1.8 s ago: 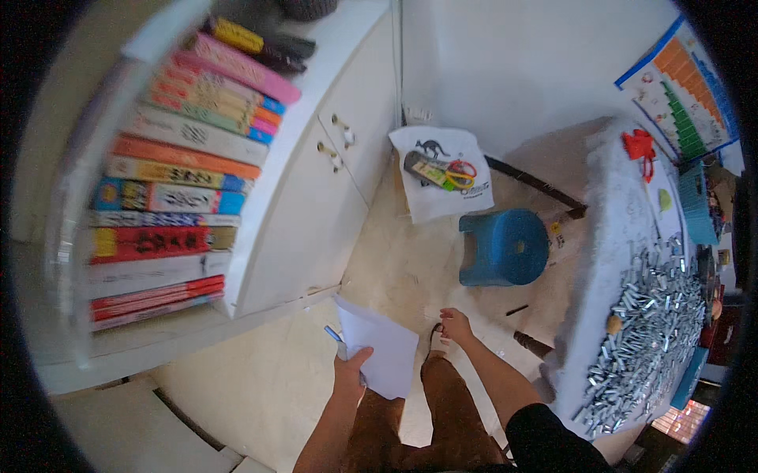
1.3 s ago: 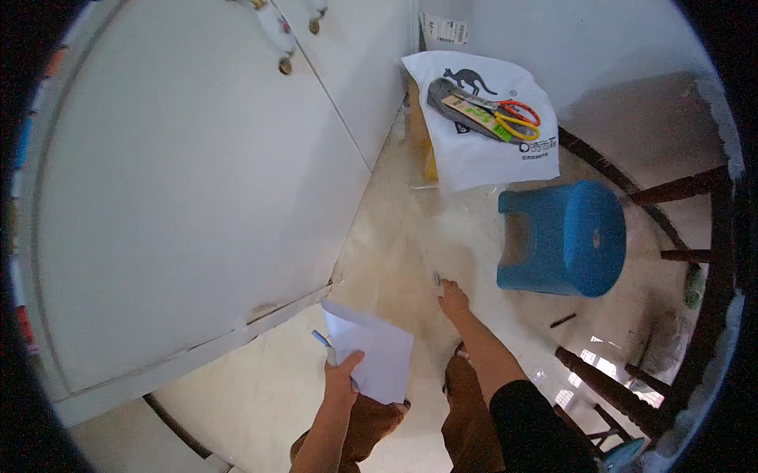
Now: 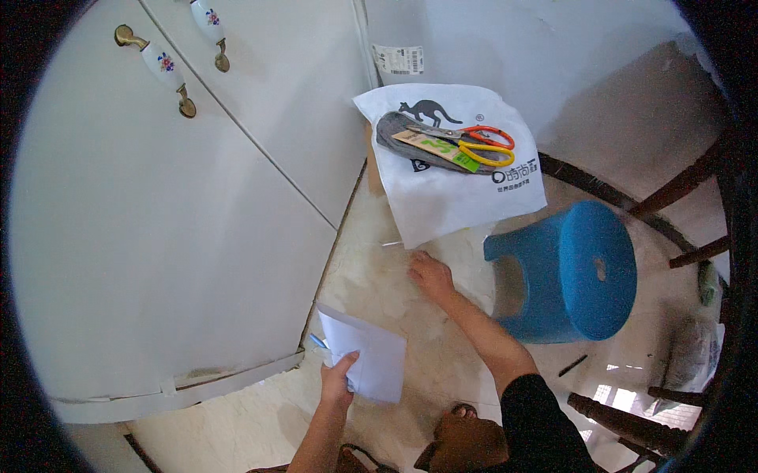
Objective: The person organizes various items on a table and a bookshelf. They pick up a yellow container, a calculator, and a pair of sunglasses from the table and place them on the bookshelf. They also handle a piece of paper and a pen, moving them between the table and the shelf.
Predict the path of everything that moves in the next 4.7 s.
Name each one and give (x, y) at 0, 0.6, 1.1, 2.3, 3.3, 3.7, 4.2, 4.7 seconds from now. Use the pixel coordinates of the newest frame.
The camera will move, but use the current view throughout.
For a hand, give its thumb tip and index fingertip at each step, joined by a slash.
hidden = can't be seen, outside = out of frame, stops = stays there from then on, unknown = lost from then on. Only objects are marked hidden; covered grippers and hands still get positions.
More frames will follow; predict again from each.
bundle of white papers with blue-capped pen and yellow item: (365, 352) (333, 394) (310, 440) hidden hidden hidden hidden hidden
small clear plastic tube: hidden (406, 296) (457, 369) hidden hidden hidden outside outside
left hand: (356, 355)/(350, 344) (324, 395)/(319, 384) (293, 445)/(285, 408) unknown
right hand: (411, 270)/(413, 264) (407, 313)/(414, 310) (449, 386)/(435, 380) unknown

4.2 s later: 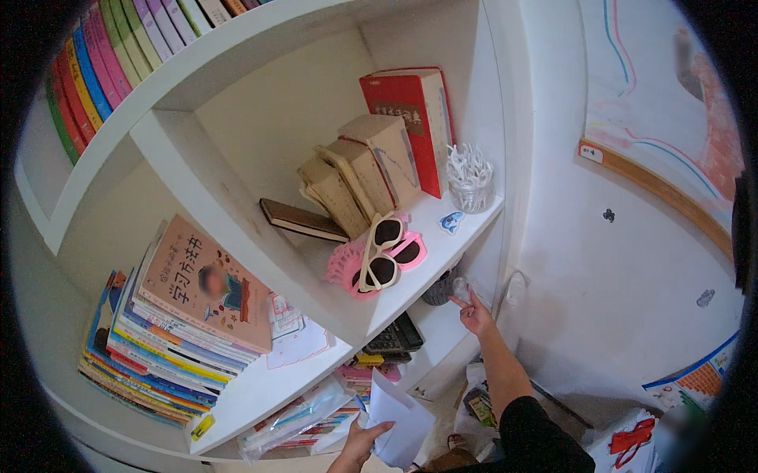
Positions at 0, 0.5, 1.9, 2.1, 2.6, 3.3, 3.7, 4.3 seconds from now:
bundle of white papers with blue-capped pen and yellow item: (398, 422) (411, 415) (378, 452) (374, 451) (406, 447) outside outside outside
small clear plastic box: (459, 293) (466, 296) (281, 307) (271, 324) hidden hidden hidden hidden
small silver metal sleeve: hidden hidden (302, 299) (318, 336) (526, 441) hidden hidden hidden
left hand: (392, 424)/(385, 412) (402, 417)/(396, 404) (369, 457)/(365, 439) (364, 457)/(361, 438) (393, 449)/(398, 429) outside outside outside
right hand: (473, 292)/(467, 287) (481, 296)/(473, 295) (293, 295)/(292, 268) (298, 333)/(294, 299) (537, 430)/(539, 419) unknown

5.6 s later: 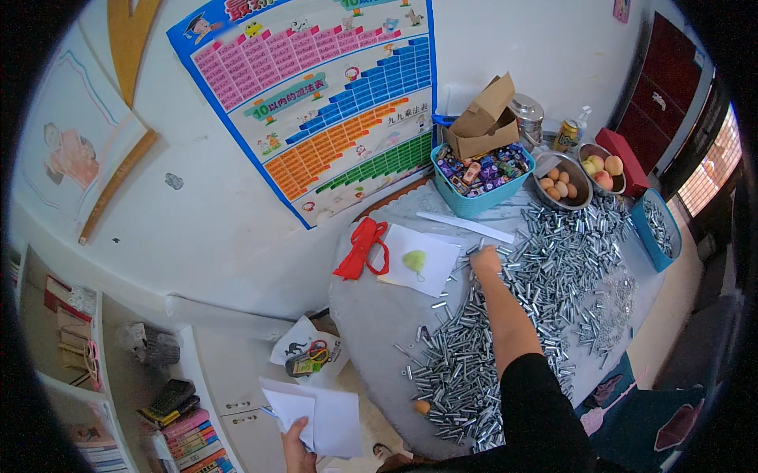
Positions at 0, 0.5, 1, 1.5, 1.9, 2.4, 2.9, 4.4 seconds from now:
bundle of white papers with blue-capped pen and yellow item: (317, 419) (314, 418) (298, 433) (312, 417) (322, 403) (334, 395) (338, 394) (343, 398)
white pen: hidden hidden hidden (446, 238) (459, 232) (474, 225) (463, 251) (458, 271)
white sheet with green leaf picture: (418, 260) (418, 260) (418, 260) (408, 257) (403, 228) (402, 244) stops
small blue plastic piece: hidden (496, 252) (481, 286) (456, 254) (436, 230) hidden hidden hidden
left hand: (305, 422)/(298, 408) (303, 425)/(297, 407) (286, 440)/(283, 424) (301, 422)/(297, 407) (311, 407)/(307, 394) (324, 399)/(319, 385) (329, 397)/(324, 384) (332, 403)/(326, 389)
right hand: (471, 256)/(487, 252) (487, 254)/(492, 254) (479, 275)/(473, 280) (433, 271)/(444, 273) (429, 223)/(434, 231) (464, 233)/(469, 232) (464, 264)/(466, 253) (457, 281)/(458, 271)

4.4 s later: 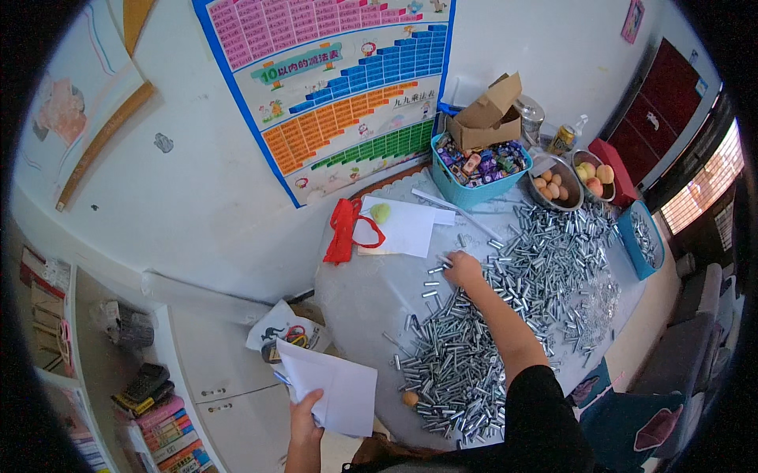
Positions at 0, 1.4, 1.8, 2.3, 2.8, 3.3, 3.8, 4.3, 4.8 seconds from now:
bundle of white papers with blue-capped pen and yellow item: (330, 388) (296, 416) (237, 464) outside (187, 449) (167, 432) (170, 429) (170, 423) (174, 433)
white pen: (448, 261) (433, 291) (310, 367) (201, 393) (121, 346) (61, 295) (67, 290) (59, 296) (98, 350)
small blue plastic piece: hidden hidden (308, 380) (198, 401) (126, 357) (92, 324) (68, 293) (76, 309) (108, 346)
small gray metal clip: hidden (419, 288) (290, 365) (181, 387) (110, 347) (86, 331) (66, 315) stops
left hand: (320, 393)/(311, 377) (283, 424)/(281, 408) (229, 470)/(228, 458) outside (180, 458)/(179, 448) (163, 441)/(162, 435) (166, 438)/(165, 432) (165, 433)/(164, 426) (171, 440)/(169, 434)
right hand: (448, 271)/(449, 261) (421, 284)/(418, 284) (284, 366)/(285, 367) (178, 395)/(183, 395) (108, 356)/(115, 357) (66, 298)/(68, 295) (56, 297)/(62, 301) (61, 300)/(64, 295) (94, 356)/(102, 358)

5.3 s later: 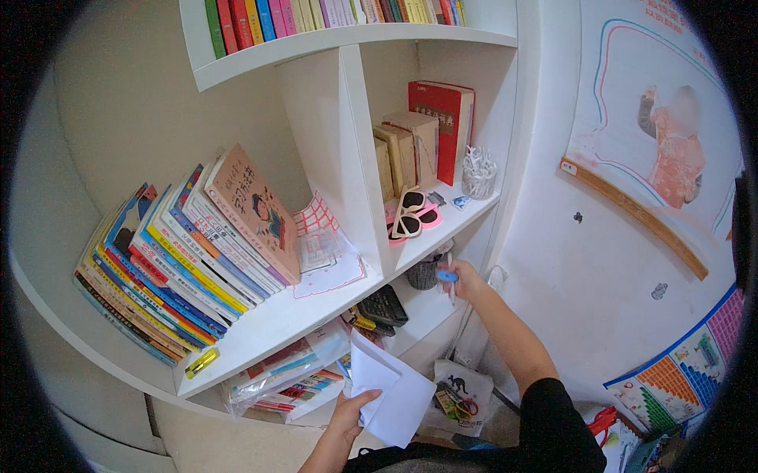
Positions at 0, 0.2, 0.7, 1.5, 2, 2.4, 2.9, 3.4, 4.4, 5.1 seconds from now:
bundle of white papers with blue-capped pen and yellow item: (388, 388) (390, 383) (387, 381) (419, 404) outside outside outside outside outside outside
white pen: (451, 279) (457, 292) (471, 328) (495, 394) outside outside outside outside outside outside
left hand: (378, 393)/(371, 377) (379, 388)/(372, 373) (377, 384)/(369, 372) (407, 403)/(412, 388) outside/(432, 462) outside outside outside outside outside
right hand: (444, 265)/(439, 264) (436, 238)/(436, 228) (437, 240)/(437, 230) (498, 392)/(485, 385) outside outside outside outside outside outside

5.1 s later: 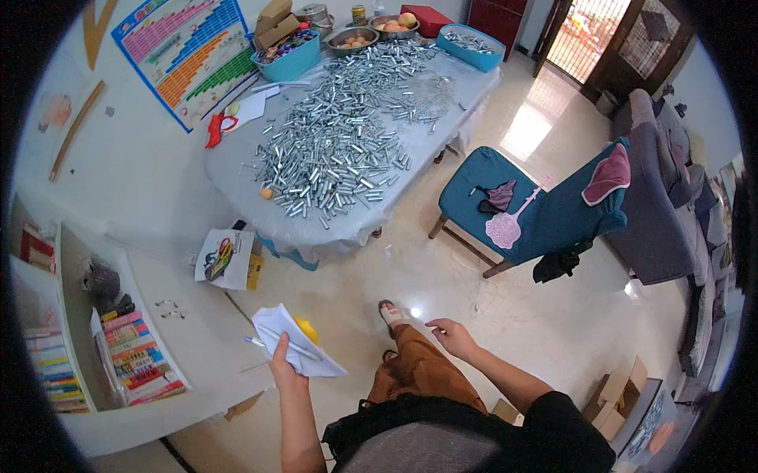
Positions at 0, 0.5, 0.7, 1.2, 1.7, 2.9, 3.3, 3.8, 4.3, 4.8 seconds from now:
bundle of white papers with blue-capped pen and yellow item: (294, 342) (330, 370) (345, 353) (349, 328) (343, 326) (321, 326) (319, 327) (322, 331) (309, 351) (237, 351)
black pen: hidden hidden hidden (353, 234) (353, 234) (353, 234) (342, 247) (324, 295) (305, 324) (204, 299)
white pen: (293, 344) (328, 373) (345, 354) (348, 329) (342, 327) (321, 327) (319, 328) (322, 332) (310, 353) (237, 354)
clear plastic scrap: (392, 252) (392, 252) (392, 252) (392, 252) (385, 270) hidden hidden hidden hidden hidden
left hand: (282, 335)/(281, 325) (325, 369)/(316, 364) (341, 349)/(332, 345) (347, 325)/(342, 325) (340, 323)/(336, 322) (319, 324)/(315, 325) (316, 325)/(313, 326) (319, 328)/(316, 329) (305, 349)/(304, 350) (231, 351)/(230, 352)
right hand: (434, 330)/(428, 324) (416, 307)/(409, 303) (406, 288)/(399, 282) (391, 277)/(386, 265) (389, 284)/(388, 275) (366, 246)/(360, 238) (359, 255)/(355, 247) (342, 299)/(342, 295) (329, 322)/(329, 323) (242, 293)/(240, 292)

